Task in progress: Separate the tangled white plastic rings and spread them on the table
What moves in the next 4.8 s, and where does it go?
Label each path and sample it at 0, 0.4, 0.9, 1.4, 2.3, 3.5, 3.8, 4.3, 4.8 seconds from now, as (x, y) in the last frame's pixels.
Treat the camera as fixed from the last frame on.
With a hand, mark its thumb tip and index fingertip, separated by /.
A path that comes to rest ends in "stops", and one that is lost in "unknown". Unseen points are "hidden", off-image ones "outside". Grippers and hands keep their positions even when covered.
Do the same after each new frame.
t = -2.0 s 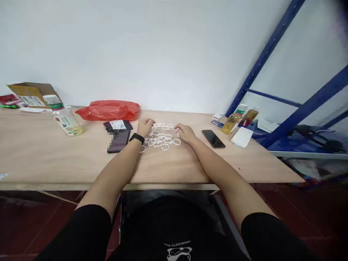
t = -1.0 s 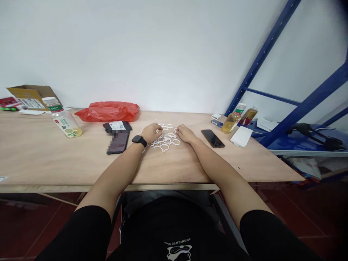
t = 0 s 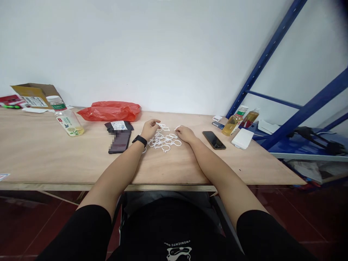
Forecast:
white plastic ring: (159, 125) (160, 125) (160, 125) (161, 125) (160, 125) (163, 125) (159, 124) (147, 118) (147, 118)
white plastic ring: (165, 129) (165, 129) (165, 129) (165, 129) (165, 129) hidden hidden (160, 125) (179, 129)
left hand: (157, 126)/(160, 122) (158, 127)/(161, 123) (158, 127)/(161, 123) (158, 126)/(161, 125) (154, 124)/(157, 127) (161, 131)/(165, 127) (160, 127)/(160, 122) (149, 117)/(148, 117) (149, 117)/(149, 115)
right hand: (178, 132)/(175, 132) (180, 132)/(175, 128) (181, 128)/(178, 126) (181, 130)/(177, 129) (180, 130)/(175, 129) (170, 129)/(168, 129) (162, 124)/(159, 125) (165, 130)/(161, 127) (183, 131)/(181, 130)

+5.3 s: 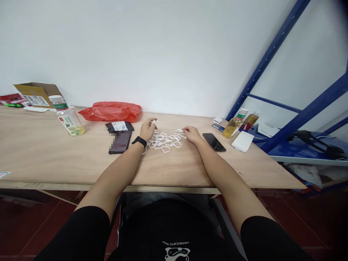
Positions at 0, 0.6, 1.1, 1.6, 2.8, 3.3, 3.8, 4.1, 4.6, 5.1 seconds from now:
left hand: (154, 125)/(157, 119) (158, 126)/(160, 123) (157, 127)/(159, 126) (157, 128)/(161, 129) (158, 128)/(160, 124) (160, 131)/(163, 132) (160, 132)/(163, 132) (160, 132)/(163, 132) (162, 131)/(166, 128) (169, 134)/(172, 133)
right hand: (184, 131)/(181, 130) (184, 130)/(182, 130) (183, 129)/(182, 127) (186, 129)/(183, 127) (185, 129)/(180, 125) (181, 132)/(175, 130) (181, 134)/(180, 134) (181, 133)/(180, 135) (181, 130)/(179, 132) (172, 132)/(171, 134)

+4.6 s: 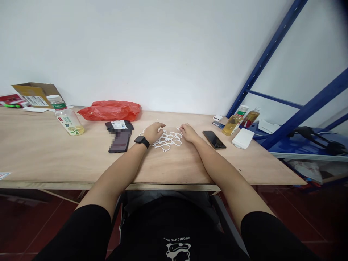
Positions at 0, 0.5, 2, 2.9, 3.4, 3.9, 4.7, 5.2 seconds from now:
left hand: (161, 130)/(165, 126) (169, 132)/(172, 131) (157, 127)/(161, 128) (157, 120)/(158, 122) (145, 115)/(149, 125) (147, 116)/(154, 124) (159, 125)/(157, 129) (161, 127)/(160, 128)
right hand: (181, 128)/(179, 130) (172, 130)/(171, 132) (187, 132)/(185, 132) (187, 129)/(184, 131) (186, 130)/(182, 132) (183, 131)/(180, 127) (177, 135)/(171, 132) (179, 133)/(172, 130)

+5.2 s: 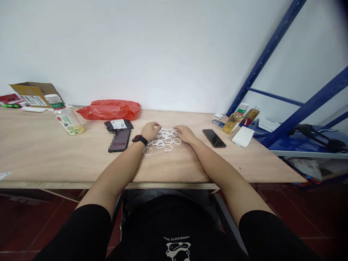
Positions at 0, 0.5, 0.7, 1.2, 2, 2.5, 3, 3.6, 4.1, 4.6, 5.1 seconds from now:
white plastic ring: hidden hidden hidden (168, 131) (169, 131) (167, 129) (169, 129) (171, 128) (187, 129) hidden hidden
left hand: (160, 126)/(160, 127) (164, 131)/(162, 131) (164, 131)/(163, 131) (165, 131)/(164, 132) (165, 132)/(165, 132) (169, 131)/(169, 129) stops
right hand: (178, 132)/(172, 129) (177, 133)/(172, 131) (176, 134)/(172, 132) (175, 134)/(172, 133) (174, 134)/(172, 134) (169, 130)/(166, 131) (169, 129)/(167, 127) (172, 127)/(169, 127) (187, 128)/(186, 125) (175, 135)/(173, 135) (170, 131)/(169, 131)

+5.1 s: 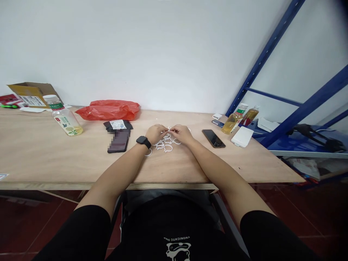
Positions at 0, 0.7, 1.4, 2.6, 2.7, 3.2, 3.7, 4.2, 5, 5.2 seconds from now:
white plastic ring: hidden hidden (169, 132) (169, 128) (169, 128) (169, 128) (179, 126) (181, 128) hidden hidden
white plastic ring: (177, 141) (177, 141) (177, 141) (177, 141) (177, 141) (177, 141) (177, 141) (176, 141) (170, 132) (170, 131)
right hand: (169, 131)/(168, 131) (171, 130)/(170, 131) (182, 129)/(179, 128) (170, 129)/(167, 127) (170, 129)/(167, 128) (170, 129)/(168, 125) (180, 127)/(177, 125) (174, 143)/(172, 141) (169, 131)/(169, 132) (169, 130)/(169, 131)

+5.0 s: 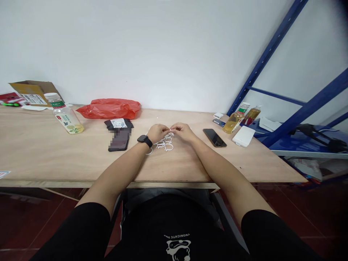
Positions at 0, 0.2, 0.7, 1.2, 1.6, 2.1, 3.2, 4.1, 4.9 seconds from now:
white plastic ring: (171, 131) (170, 130) (179, 129) hidden hidden hidden hidden hidden hidden
white plastic ring: hidden hidden hidden (165, 131) (167, 128) (168, 128) (184, 127) hidden hidden
left hand: (170, 131)/(169, 132) (169, 130)/(169, 132) (164, 129)/(164, 129) (160, 130)/(162, 131) (164, 128)/(166, 127) (169, 127)/(169, 129) (164, 134)/(164, 133) (166, 131)/(169, 130) (166, 127)/(168, 127)
right hand: (170, 130)/(170, 131) (169, 129)/(170, 130) (181, 128)/(180, 128) (168, 135)/(165, 132) (169, 130)/(168, 131) (169, 128)/(168, 128) (186, 125)/(185, 125) (169, 129)/(167, 129) (172, 127)/(171, 129)

